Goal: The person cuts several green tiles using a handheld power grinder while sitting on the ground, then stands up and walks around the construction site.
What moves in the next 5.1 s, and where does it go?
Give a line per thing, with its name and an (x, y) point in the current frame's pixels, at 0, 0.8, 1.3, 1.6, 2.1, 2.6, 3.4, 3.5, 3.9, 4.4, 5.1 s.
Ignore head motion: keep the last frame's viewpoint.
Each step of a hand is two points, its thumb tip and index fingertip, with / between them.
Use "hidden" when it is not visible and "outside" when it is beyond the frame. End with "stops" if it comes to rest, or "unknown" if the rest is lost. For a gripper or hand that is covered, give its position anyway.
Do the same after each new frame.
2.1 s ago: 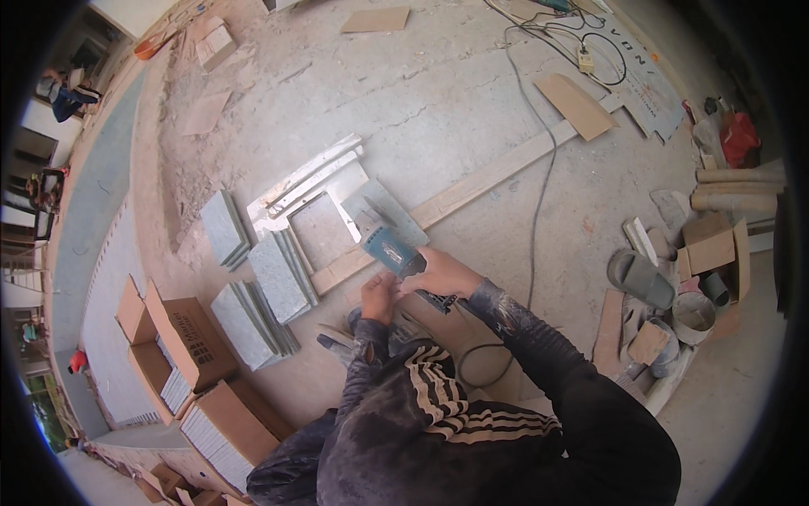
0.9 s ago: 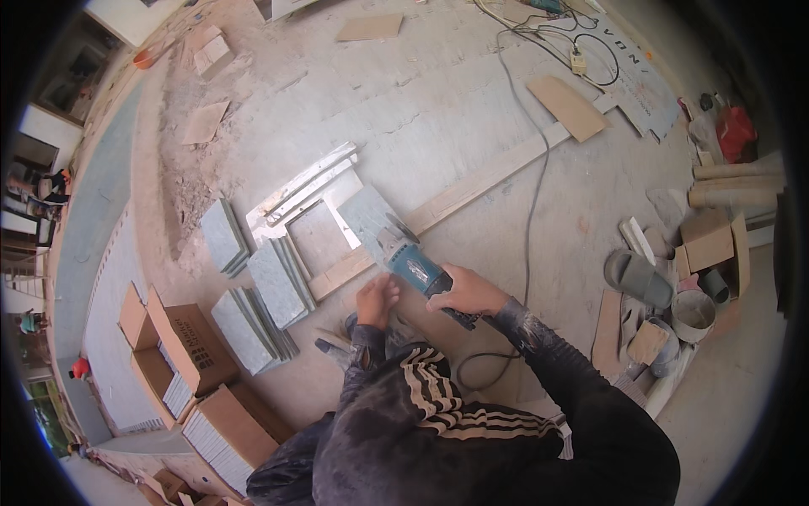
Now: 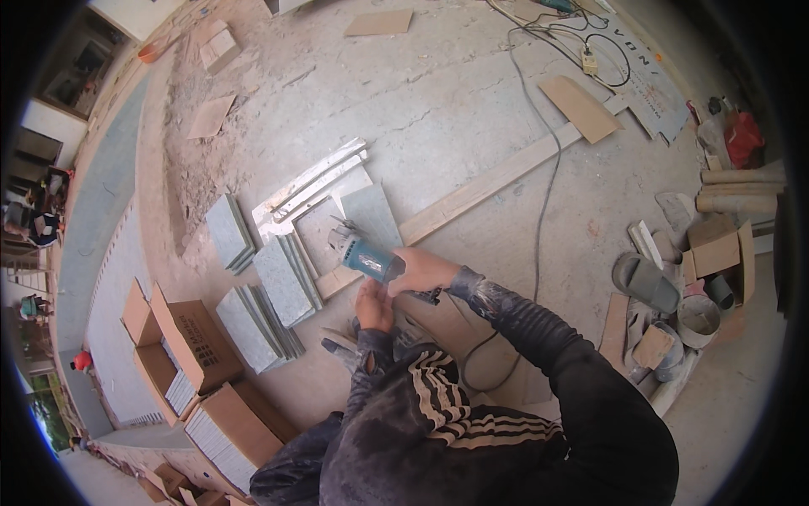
teal angle grinder: (373, 259) (462, 297) (490, 293) (468, 285) (463, 284) (466, 275) (459, 280) (457, 278) (462, 267) (466, 265) (474, 263)
green rectangular stone tile: (372, 224) (371, 230) (240, 235) (212, 234) (232, 229) (218, 235) stops
green rectangular stone tile: (282, 280) (282, 280) (282, 280) (282, 280) (282, 280) (282, 280) (276, 278) (268, 280) (267, 261) (288, 262) (361, 226)
left hand: (368, 281)/(374, 275) (370, 266)/(372, 268) (254, 268)/(256, 267) (222, 256)/(227, 256) (238, 260)/(236, 258) (235, 249)/(226, 251) (292, 288)/(271, 290) (268, 293)/(274, 283) (240, 296)/(281, 252) (255, 301)/(305, 256) (389, 243)/(356, 230)
right hand: (396, 290)/(393, 263) (480, 333)/(473, 304) (508, 333)/(505, 311) (485, 325)/(481, 301) (478, 324)/(485, 308) (482, 317)/(479, 293) (473, 316)/(470, 296) (473, 313)/(471, 295) (476, 305)/(475, 287) (479, 303)/(478, 286) (485, 300)/(484, 284)

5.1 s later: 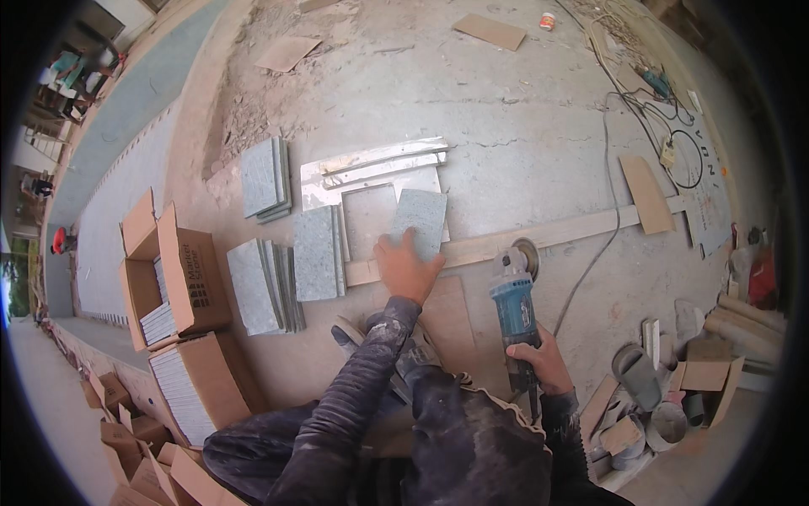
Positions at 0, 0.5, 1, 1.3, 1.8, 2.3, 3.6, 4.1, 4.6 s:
teal angle grinder: (516, 310) (521, 304) (512, 300) (463, 288) (430, 300) (433, 305) (447, 294) (442, 267) (457, 297)
green rectangular stone tile: (417, 228) (431, 237) (433, 247) (435, 234) stops
left hand: (438, 256)/(409, 230) (455, 267)/(422, 245) (416, 291)/(410, 287) (431, 292)/(437, 292) (427, 305)/(427, 302) (431, 304)/(433, 303) (425, 296)/(434, 293) stops
right hand: (514, 349)/(516, 332) (517, 345)/(520, 330) (507, 341)/(509, 322) (461, 333)/(468, 309) (429, 344)/(441, 322) (431, 347)/(445, 327) (445, 333)/(452, 314) (447, 306)/(455, 287) (456, 335)/(461, 318)

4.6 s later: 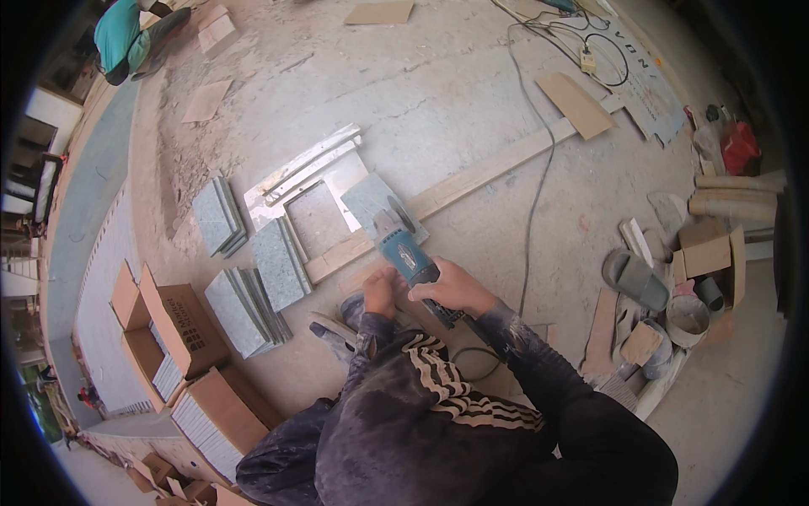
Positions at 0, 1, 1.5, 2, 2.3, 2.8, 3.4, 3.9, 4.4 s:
teal angle grinder: (408, 257) (417, 260) (365, 241) (386, 256) (415, 273) (431, 357) (323, 289) (308, 292) (346, 310)
green rectangular stone tile: (383, 214) (372, 214) (367, 210) (368, 212) (369, 214) (298, 213) (214, 218) (220, 216) (212, 220)
left hand: (392, 267)/(397, 268) (368, 263)/(372, 261) (359, 262)/(364, 260) (359, 262)/(364, 260) (363, 255)/(367, 254) (294, 252)/(295, 253) (213, 246)/(216, 243) (215, 237)/(222, 243) (247, 222)/(235, 218)
right hand: (417, 292)/(422, 276) (432, 296)/(433, 271) (390, 271)/(387, 244) (413, 286)/(409, 261) (440, 301)/(440, 278) (488, 317)/(485, 299) (459, 303)/(460, 283) (458, 297)/(461, 282) (454, 288)/(456, 280)

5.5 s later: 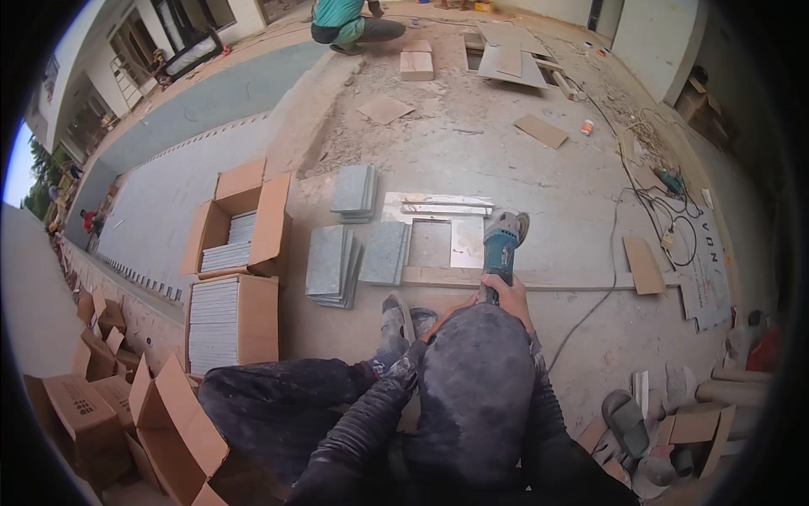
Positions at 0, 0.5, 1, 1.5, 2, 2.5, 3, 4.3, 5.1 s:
teal angle grinder: (499, 254) (528, 227) (509, 199) (518, 193) (531, 188) (531, 188) hidden hidden hidden
left hand: (479, 312)/(492, 309) (407, 251)/(397, 241) (355, 185)/(337, 174) (275, 256)/(272, 257) (186, 384)/(206, 413) (203, 172)/(217, 206) (267, 92)/(269, 110) (296, 7)/(298, 9) outside
right hand: (489, 277)/(492, 278) (533, 267)/(550, 258) (533, 269)/(557, 251) (537, 284)/(566, 273) (522, 467)/(535, 466) (493, 214)/(500, 230) (455, 27)/(459, 37) outside outside

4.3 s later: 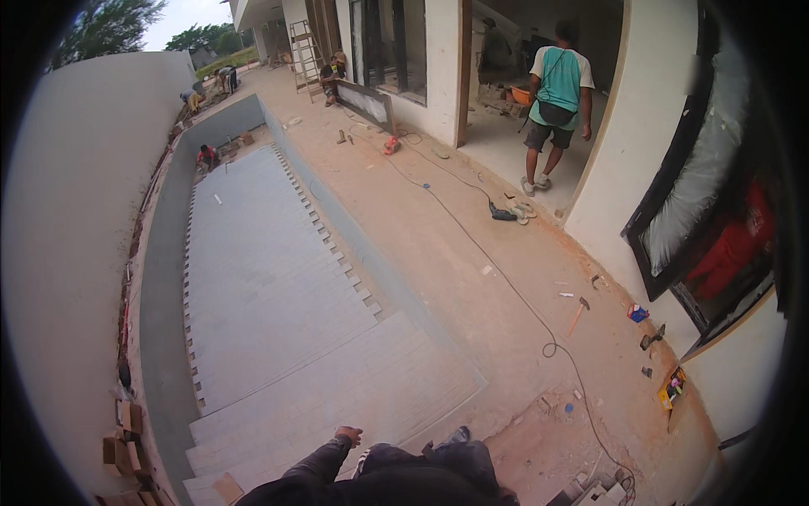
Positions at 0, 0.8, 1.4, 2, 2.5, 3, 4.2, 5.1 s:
left hand: (361, 426)/(363, 431) (455, 207)/(454, 213) (392, 204)/(392, 209) (343, 143)/(343, 146) (321, 129)/(321, 131) (302, 118)/(303, 120) (275, 97)/(275, 99) (275, 93)/(275, 95)
right hand: (496, 479)/(496, 480) (536, 263)/(537, 270) (466, 126)/(466, 128) (410, 144)/(414, 149) (355, 99)/(356, 101) (346, 107)/(350, 109) (313, 95)/(314, 96) (296, 81)/(297, 82)

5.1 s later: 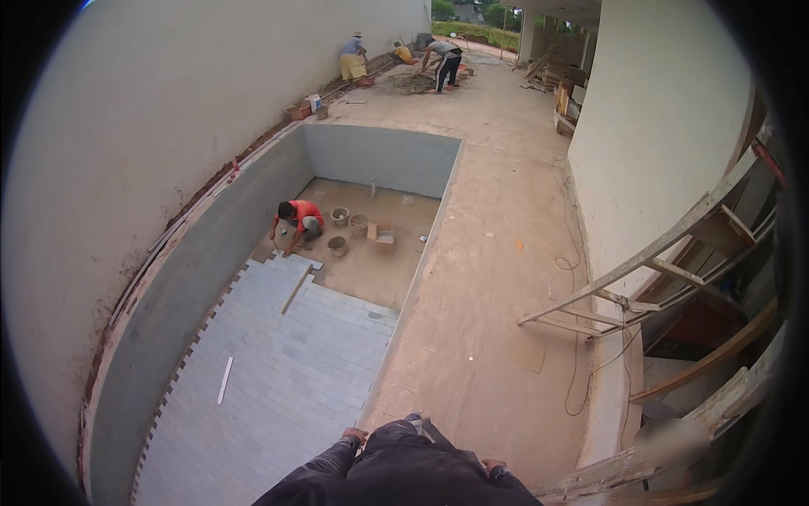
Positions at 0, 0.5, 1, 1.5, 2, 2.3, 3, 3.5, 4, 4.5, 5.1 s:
left hand: (369, 435)/(362, 435) (423, 294)/(420, 300) (447, 253)/(445, 260) (469, 154)/(467, 157) (475, 159)/(472, 163) (472, 134)/(470, 137) (464, 111)/(465, 112) (441, 96)/(441, 97) (421, 92)/(422, 93) (399, 92)/(400, 94) (360, 90)/(360, 91)
right hand: (486, 447)/(485, 449) (517, 341)/(515, 349) (535, 204)/(535, 207) (527, 199)/(527, 204) (529, 132)/(529, 134) (519, 132)/(520, 136) (502, 105)/(502, 107) (475, 99)/(476, 101) (446, 89)/(447, 90) (397, 74)/(397, 75) (380, 83)/(381, 85)

